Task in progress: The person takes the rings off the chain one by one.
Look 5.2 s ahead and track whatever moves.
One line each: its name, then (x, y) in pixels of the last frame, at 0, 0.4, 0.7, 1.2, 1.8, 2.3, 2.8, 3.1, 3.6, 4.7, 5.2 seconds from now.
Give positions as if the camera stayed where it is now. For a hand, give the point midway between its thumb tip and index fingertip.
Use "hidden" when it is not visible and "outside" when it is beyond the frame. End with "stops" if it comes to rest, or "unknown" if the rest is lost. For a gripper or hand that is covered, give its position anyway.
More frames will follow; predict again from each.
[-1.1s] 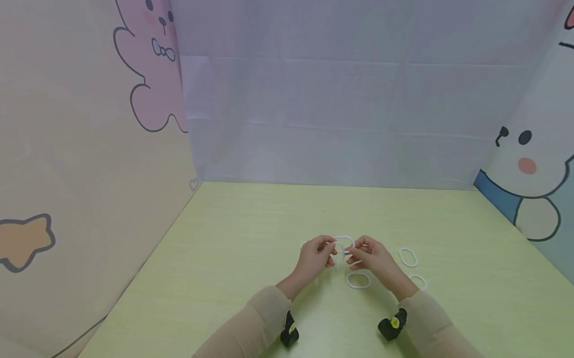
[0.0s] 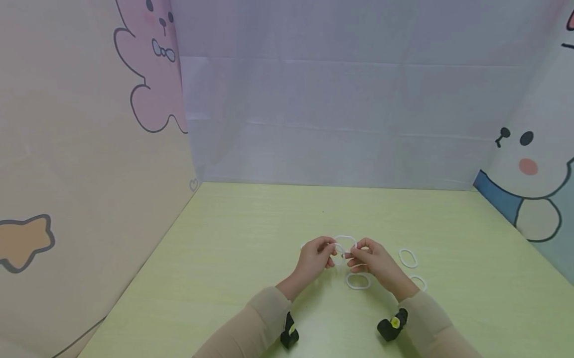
white plastic oval ring: (345, 244) (346, 243) (349, 243) (350, 246) (352, 250) (352, 255) (351, 261) (351, 262) stops
right hand: (352, 252) (353, 251) (354, 250) (355, 253) (356, 254) (356, 259) (355, 262) (356, 263) (356, 265) (358, 264) (357, 258)

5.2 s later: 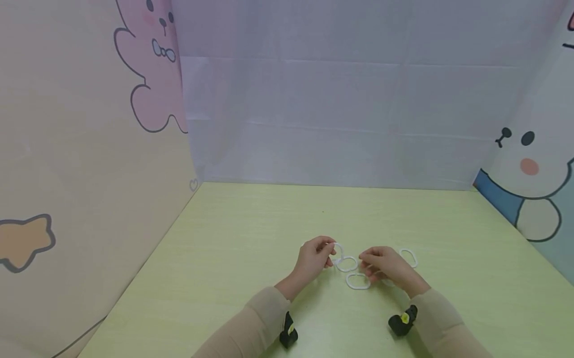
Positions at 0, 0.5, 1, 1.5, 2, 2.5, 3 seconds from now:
right hand: (358, 258) (357, 248) (355, 242) (350, 240) (345, 242) (343, 243) unknown

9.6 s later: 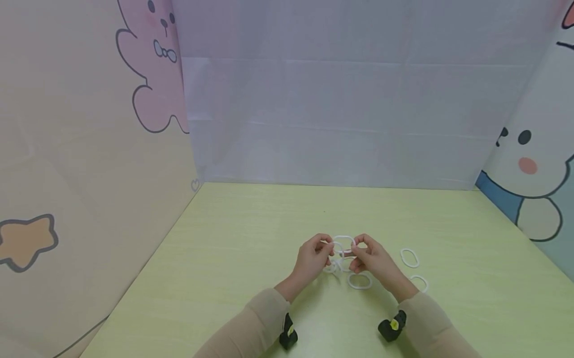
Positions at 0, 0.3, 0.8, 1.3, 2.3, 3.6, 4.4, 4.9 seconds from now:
white plastic oval ring: (343, 244) (342, 244) (343, 241) (352, 237) (372, 242) (380, 256) (376, 266) (380, 276)
right hand: (351, 247) (349, 248) (350, 248) (359, 244) (379, 247) (387, 260) (385, 269) (385, 275)

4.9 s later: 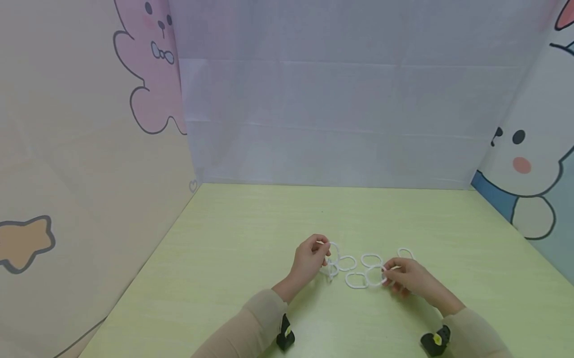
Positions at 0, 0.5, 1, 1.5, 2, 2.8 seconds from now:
white plastic oval ring: (376, 275) (377, 285) (379, 293) (380, 296) stops
right hand: (381, 274) (381, 280) (386, 288) (387, 291) (387, 292) (383, 269)

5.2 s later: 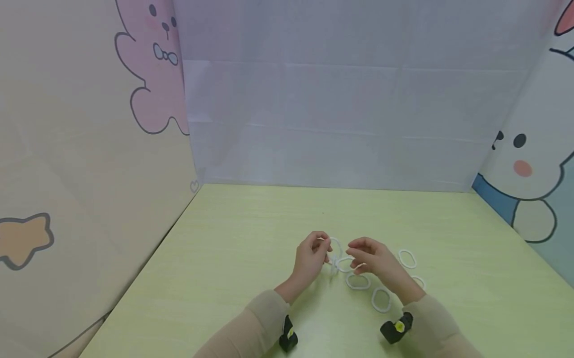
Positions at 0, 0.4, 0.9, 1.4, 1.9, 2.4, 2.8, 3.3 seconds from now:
left hand: (329, 240) (327, 238) (328, 240) (332, 241) (335, 245) (340, 254) (336, 250) (332, 244)

